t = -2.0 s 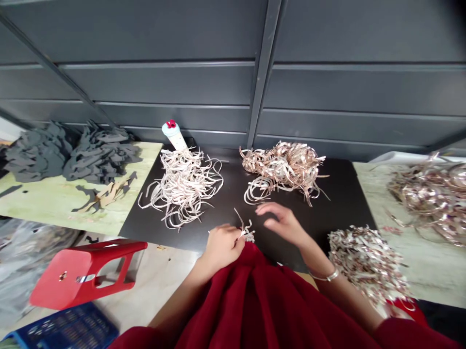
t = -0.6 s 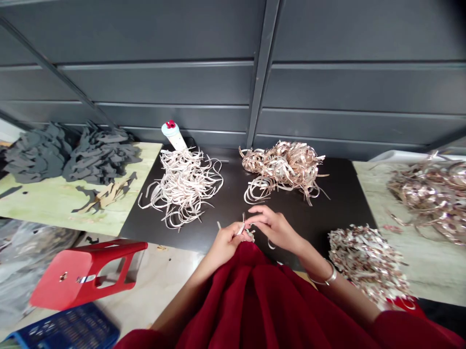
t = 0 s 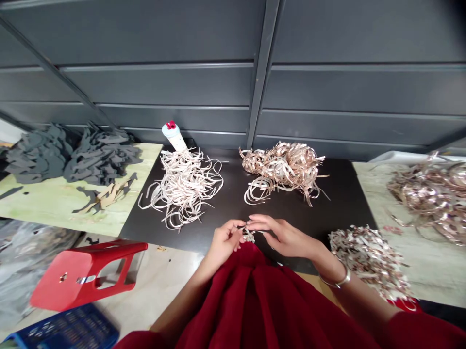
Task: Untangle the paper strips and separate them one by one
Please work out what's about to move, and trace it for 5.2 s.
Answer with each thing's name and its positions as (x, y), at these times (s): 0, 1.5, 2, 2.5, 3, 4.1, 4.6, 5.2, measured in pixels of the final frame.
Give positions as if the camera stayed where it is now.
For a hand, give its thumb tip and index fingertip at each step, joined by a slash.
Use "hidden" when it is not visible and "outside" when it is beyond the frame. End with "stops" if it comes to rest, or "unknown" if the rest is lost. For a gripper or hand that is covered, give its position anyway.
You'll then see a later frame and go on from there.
pale paper strip: hidden (245, 196) (241, 199) (240, 201) (240, 199) (233, 242) (236, 255) (245, 250)
left hand: (244, 230)/(246, 228) (197, 214)/(199, 213) (205, 220)/(207, 215) (222, 226)/(227, 223) (226, 227)/(231, 226) (241, 223)/(242, 235) (244, 226)/(244, 238) (244, 225)/(249, 233)
right hand: (265, 234)/(247, 219) (251, 212)/(249, 205) (256, 211)/(257, 208) (250, 211)/(252, 210) (248, 208)/(249, 210) (248, 222)/(242, 221) (250, 221)/(247, 229) (251, 220)/(251, 230)

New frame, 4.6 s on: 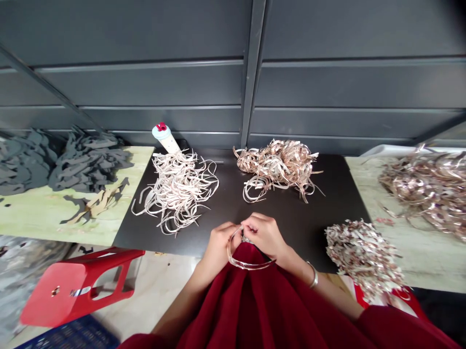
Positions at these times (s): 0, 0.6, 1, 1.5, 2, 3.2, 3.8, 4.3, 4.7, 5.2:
pale paper strip: (234, 261) (243, 255) (218, 252) (211, 249) (232, 220) (239, 213) (244, 215) (234, 226) (239, 234) (241, 238)
left hand: (241, 230)/(242, 243) (241, 229)/(246, 237) (231, 225)/(237, 237) (239, 229)/(242, 239) (251, 238)/(246, 249) (241, 242)/(249, 249) (234, 236)/(238, 254) (251, 246)/(243, 228) (248, 251)/(244, 228) (253, 249)/(243, 234)
right hand: (247, 224)/(244, 233) (248, 223)/(248, 233) (257, 214)/(255, 218) (244, 231)/(247, 236) (248, 237)/(248, 240) (262, 228)/(249, 236) (252, 239)/(253, 244) (247, 236)/(244, 238) (253, 236)/(249, 239) (257, 235)/(257, 241)

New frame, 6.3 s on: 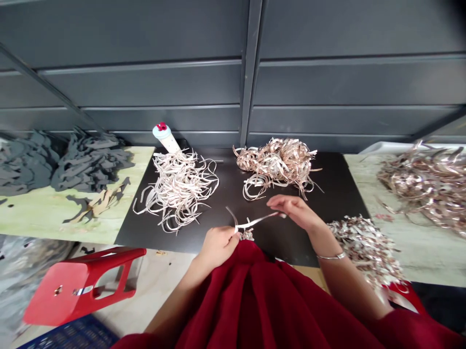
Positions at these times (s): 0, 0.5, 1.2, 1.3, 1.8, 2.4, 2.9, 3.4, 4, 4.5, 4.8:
pale paper strip: (243, 226) (240, 224) (240, 225) (241, 226) (244, 227) (240, 222) (228, 222) (206, 221) (197, 228) (184, 230) (183, 214)
left hand: (238, 233)/(232, 247) (242, 241)/(237, 252) (247, 231)/(248, 242) (247, 230)/(248, 242) (246, 234)/(250, 241) (241, 222)/(246, 226) (237, 225)/(241, 226) (231, 239)/(232, 243) (221, 244)/(222, 247) (207, 235)/(207, 237) (193, 217)/(195, 219)
right hand: (284, 203)/(272, 207) (239, 234)/(248, 236) (242, 228)/(242, 227) (242, 226)/(242, 227) (255, 218)/(247, 221) (255, 227)/(239, 219) (263, 224)/(251, 214) (239, 222)/(237, 214) (243, 228)/(236, 225) (236, 238)/(230, 225) (245, 238)/(243, 226)

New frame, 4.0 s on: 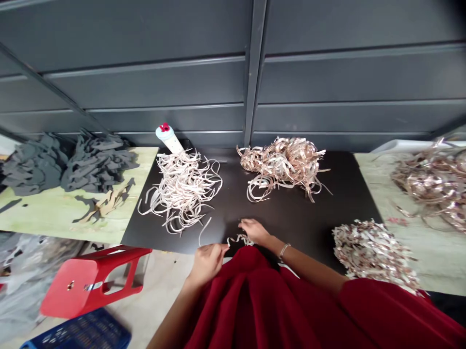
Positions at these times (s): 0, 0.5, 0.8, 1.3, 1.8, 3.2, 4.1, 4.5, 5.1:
pale paper strip: (201, 233) (188, 233) (187, 216) hidden hidden hidden hidden hidden hidden
pale paper strip: hidden hidden hidden hidden hidden (244, 219) (233, 235) (237, 258) (234, 223)
left hand: (225, 249)/(227, 252) (211, 239)/(211, 240) (197, 220)/(199, 221) (197, 217)/(200, 217) (195, 221)/(199, 220) (233, 218)/(237, 218) (241, 225)/(239, 231) (242, 230)/(244, 235) (244, 221)/(241, 229)
right hand: (248, 230)/(241, 228) (240, 240)/(235, 227) (250, 240)/(247, 228) (249, 229)/(247, 231) (263, 221)/(256, 217) (255, 230)/(254, 233) (264, 225)/(261, 227) (253, 221)/(259, 228) (259, 246)/(262, 250)

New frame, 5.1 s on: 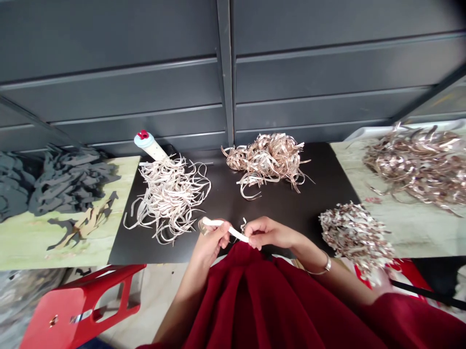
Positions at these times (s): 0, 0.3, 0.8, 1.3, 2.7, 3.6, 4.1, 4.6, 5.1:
pale paper strip: (222, 225) (230, 215) (227, 221) (239, 217) (231, 223) (228, 227) (235, 234) (238, 228) (235, 226)
left hand: (231, 222)/(230, 230) (233, 225)/(226, 242) (244, 244)/(236, 255) (240, 245)/(240, 258) (244, 241)/(236, 226) (240, 243)/(233, 222) (237, 247)/(239, 235) (237, 238)/(233, 249) (237, 244)/(234, 254)
right hand: (248, 244)/(251, 248) (241, 238)/(244, 242) (239, 249)/(241, 253) (253, 243)/(247, 251) (247, 234)/(233, 232) (254, 238)/(231, 227) (264, 230)/(257, 217) (281, 208)/(279, 208) (233, 243)/(242, 234)

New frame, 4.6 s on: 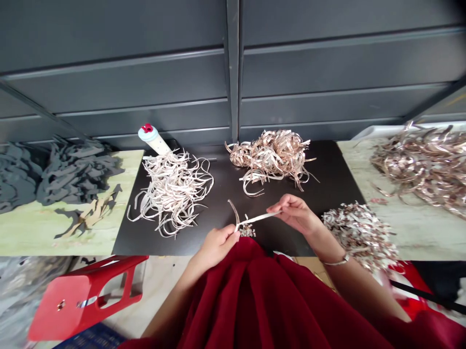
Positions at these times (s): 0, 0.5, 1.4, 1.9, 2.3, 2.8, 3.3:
pale paper strip: (241, 223) (238, 221) (236, 222) (234, 222) (221, 222) (202, 219) (177, 214)
left hand: (240, 234)/(235, 244) (239, 239)/(236, 248) (242, 229)/(244, 221) (240, 223)/(243, 219) (235, 224)/(240, 223) (215, 224)/(217, 224) (188, 218)/(191, 216)
right hand: (285, 205)/(283, 205) (236, 238)/(245, 230) (242, 224)/(235, 219) (253, 221)/(242, 211) (259, 221)/(250, 213) (238, 218)/(233, 218) (249, 236)/(246, 220)

